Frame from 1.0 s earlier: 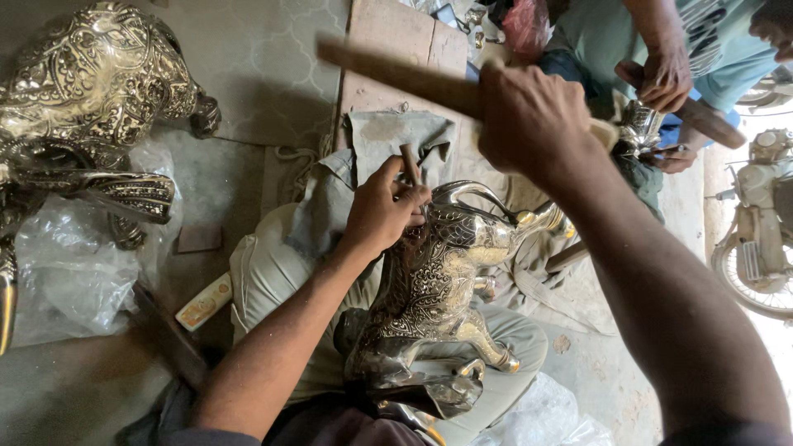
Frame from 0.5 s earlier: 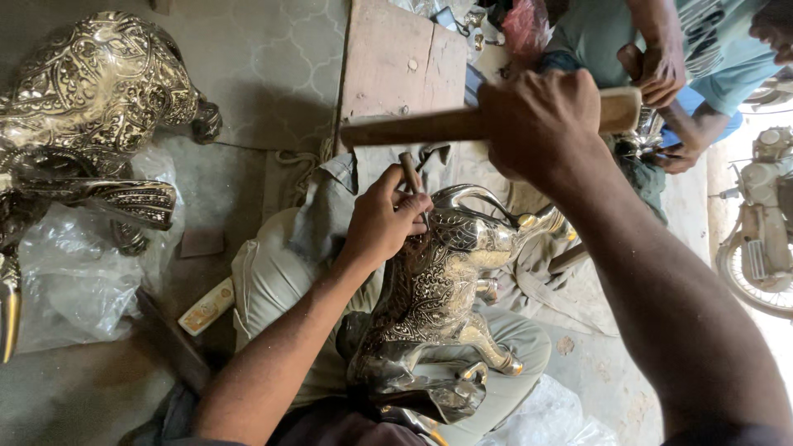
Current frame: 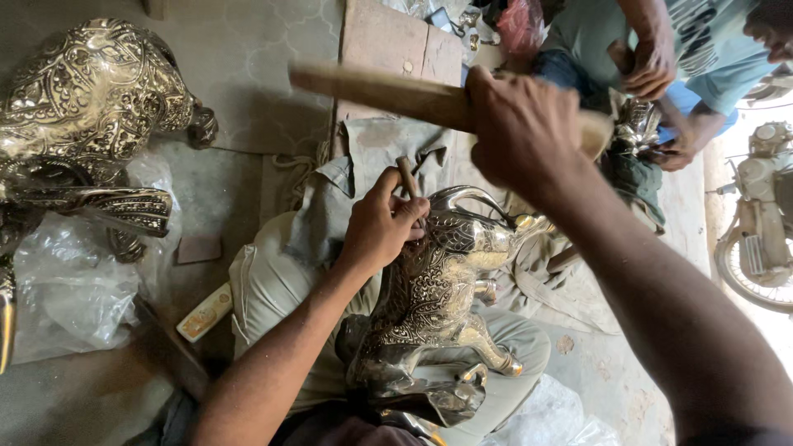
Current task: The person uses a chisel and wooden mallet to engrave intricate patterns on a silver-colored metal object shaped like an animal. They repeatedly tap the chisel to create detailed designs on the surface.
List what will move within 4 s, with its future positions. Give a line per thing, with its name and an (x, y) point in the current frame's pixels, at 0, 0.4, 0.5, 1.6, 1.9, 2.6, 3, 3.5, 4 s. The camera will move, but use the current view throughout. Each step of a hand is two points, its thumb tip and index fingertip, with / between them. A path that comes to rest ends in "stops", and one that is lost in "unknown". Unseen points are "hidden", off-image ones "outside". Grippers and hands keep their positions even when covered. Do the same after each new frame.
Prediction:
wooden mallet stick: (452, 107) (482, 124) (484, 137) (503, 154) (476, 125) (495, 164) (501, 174) (480, 148) (495, 175)
small metal chisel: (413, 190) (412, 192) (414, 193) (418, 201) (418, 200) (420, 205) (420, 207) stops
left hand: (423, 200)/(415, 186) (423, 199)/(415, 186) (423, 203)/(413, 192) (429, 210)/(422, 195) (429, 212)/(422, 188) (433, 214)/(423, 206) (434, 217)/(425, 210) stops
right hand: (504, 127)/(495, 109) (509, 134)/(502, 124) (508, 133)/(502, 123) (532, 150)/(519, 138) (534, 153)/(523, 139) (534, 159)/(517, 150) (537, 170)/(531, 160) (539, 168)/(535, 162) (541, 179)/(535, 170)

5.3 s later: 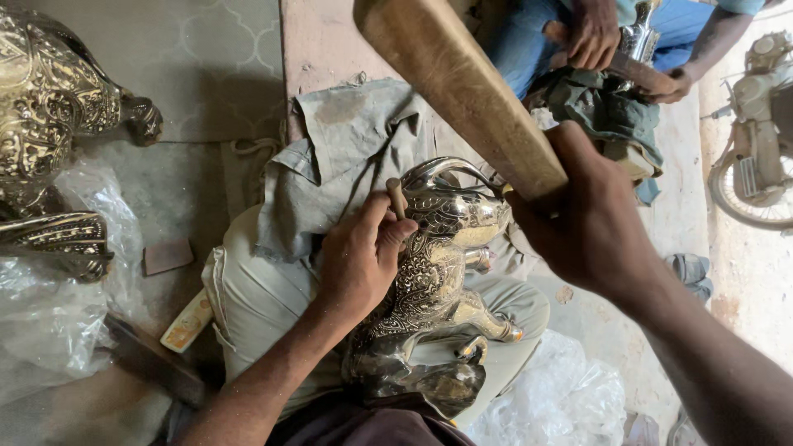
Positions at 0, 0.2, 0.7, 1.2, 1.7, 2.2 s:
wooden mallet stick: (489, 118) (465, 147) (531, 143) (507, 181) (557, 134) (506, 201)
small metal chisel: (400, 209) (397, 210) (407, 210) (415, 219) (417, 219) (413, 230)
left hand: (417, 221)/(400, 209) (415, 223)/(403, 206) (419, 228)/(409, 207) (421, 230)/(415, 208) (423, 232)/(420, 211) (417, 229)/(424, 210)
right hand: (512, 191)/(535, 163) (514, 195)/(521, 176) (532, 206)/(541, 180) (529, 212)/(543, 173) (522, 213)/(541, 192) (542, 217)/(547, 206)

